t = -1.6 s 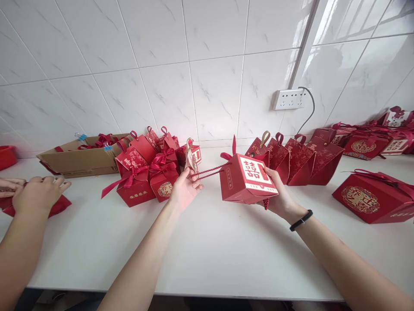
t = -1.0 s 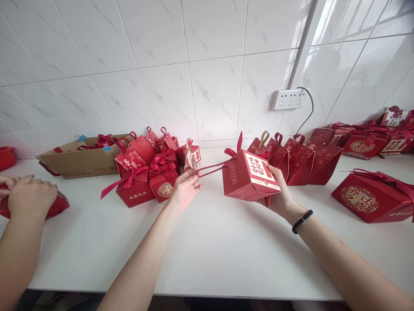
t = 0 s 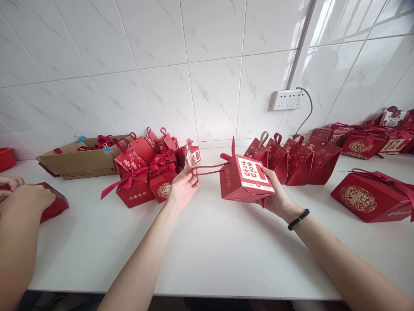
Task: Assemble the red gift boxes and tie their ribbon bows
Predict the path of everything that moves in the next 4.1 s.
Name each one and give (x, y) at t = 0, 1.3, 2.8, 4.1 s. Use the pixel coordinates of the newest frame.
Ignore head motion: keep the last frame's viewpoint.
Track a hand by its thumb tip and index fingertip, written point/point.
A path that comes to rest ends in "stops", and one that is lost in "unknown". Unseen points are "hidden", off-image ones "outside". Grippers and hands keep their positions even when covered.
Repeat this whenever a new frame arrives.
red double-happiness gift box with ribbon bow and cord handle: (246, 179) (244, 179) (237, 187) (222, 190)
left hand: (194, 174)/(192, 168) (193, 177)/(195, 171) (181, 169)/(182, 168) unknown
right hand: (260, 166)/(251, 177) (260, 167)/(249, 176) (250, 176)/(237, 176) (238, 210)/(239, 168)

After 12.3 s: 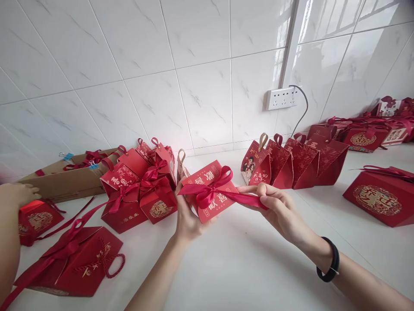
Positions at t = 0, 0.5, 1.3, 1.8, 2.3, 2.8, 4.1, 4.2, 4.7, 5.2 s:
red double-happiness gift box with satin ribbon bow: (209, 191) (208, 190) (212, 195) (225, 204) (226, 203) (224, 201) (229, 198) (228, 197) (234, 192) (237, 204)
left hand: (218, 209)/(195, 185) (220, 208)/(190, 177) (220, 213)/(188, 179) (226, 226)/(204, 183) (222, 224)/(204, 178) (228, 206)/(209, 178) (218, 208)/(213, 210) (221, 208)/(213, 211) (205, 196)/(200, 205) (191, 194)/(188, 203)
right hand: (257, 194)/(266, 207) (272, 179)/(277, 190) (284, 177)/(271, 203) (240, 220)/(251, 221) (241, 212)/(249, 219) (237, 213)/(245, 219) (246, 196)/(250, 201) (246, 197)/(249, 202) (254, 188)/(258, 194) (254, 187)/(257, 192)

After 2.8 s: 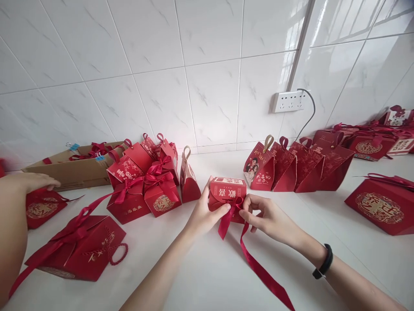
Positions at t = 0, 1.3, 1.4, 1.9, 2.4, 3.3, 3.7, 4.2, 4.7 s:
red double-happiness gift box with satin ribbon bow: (227, 199) (232, 196) (231, 196) (238, 191) (239, 202) (237, 206) stops
left hand: (231, 204)/(213, 176) (221, 205)/(215, 207) (224, 205)/(216, 208) (208, 193)/(203, 201) (195, 190)/(192, 198) (220, 206)/(221, 195) stops
right hand: (240, 211)/(247, 217) (249, 195)/(253, 200) (249, 196)/(252, 201) (257, 188)/(261, 194) (257, 187)/(260, 192) (252, 190)/(248, 193) stops

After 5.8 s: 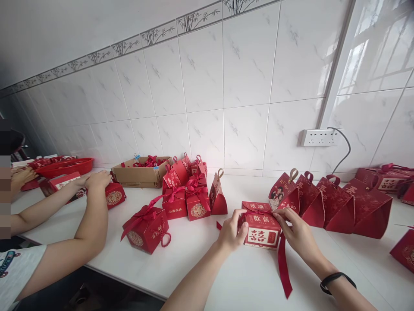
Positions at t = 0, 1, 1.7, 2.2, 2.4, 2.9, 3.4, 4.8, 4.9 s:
red double-happiness gift box with satin ribbon bow: (261, 225) (260, 220) (260, 219) (262, 223) (266, 231) (266, 243) stops
left hand: (247, 222)/(247, 213) (252, 209)/(241, 215) (246, 207)/(239, 215) (250, 216)/(240, 217) (255, 213)/(246, 223) (258, 229)/(247, 234) (259, 227)/(247, 236) (260, 221)/(257, 223) (260, 220)/(260, 223)
right hand: (275, 213)/(272, 217) (275, 208)/(273, 216) (275, 213)/(288, 230) (282, 215)/(283, 222) (279, 213)/(276, 219) (272, 214)/(267, 229) (265, 220)/(263, 223) (263, 222)/(259, 221) (263, 222)/(257, 221)

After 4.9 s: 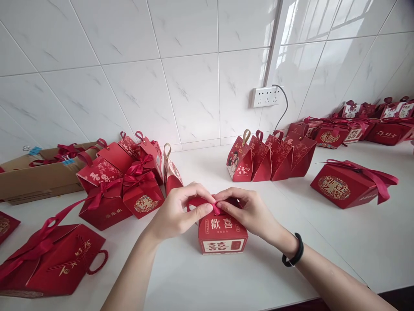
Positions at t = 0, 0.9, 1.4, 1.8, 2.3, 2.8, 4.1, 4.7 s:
red double-happiness gift box with satin ribbon bow: (223, 228) (222, 229) (224, 228) (224, 228) (225, 232) (221, 223) (216, 219) (214, 219)
left hand: (213, 204)/(214, 205) (214, 191)/(211, 190) (214, 208)/(223, 211) (221, 203)/(223, 212) (218, 199)/(219, 213) (213, 194)/(212, 209) (198, 203)/(193, 216) (204, 198)/(195, 210)
right hand: (218, 202)/(211, 202) (220, 201)/(234, 200) (221, 198)/(233, 199) (221, 198)/(230, 199) (223, 197)/(225, 200) (222, 201)/(225, 201) (232, 196)/(237, 209) (225, 197)/(231, 208)

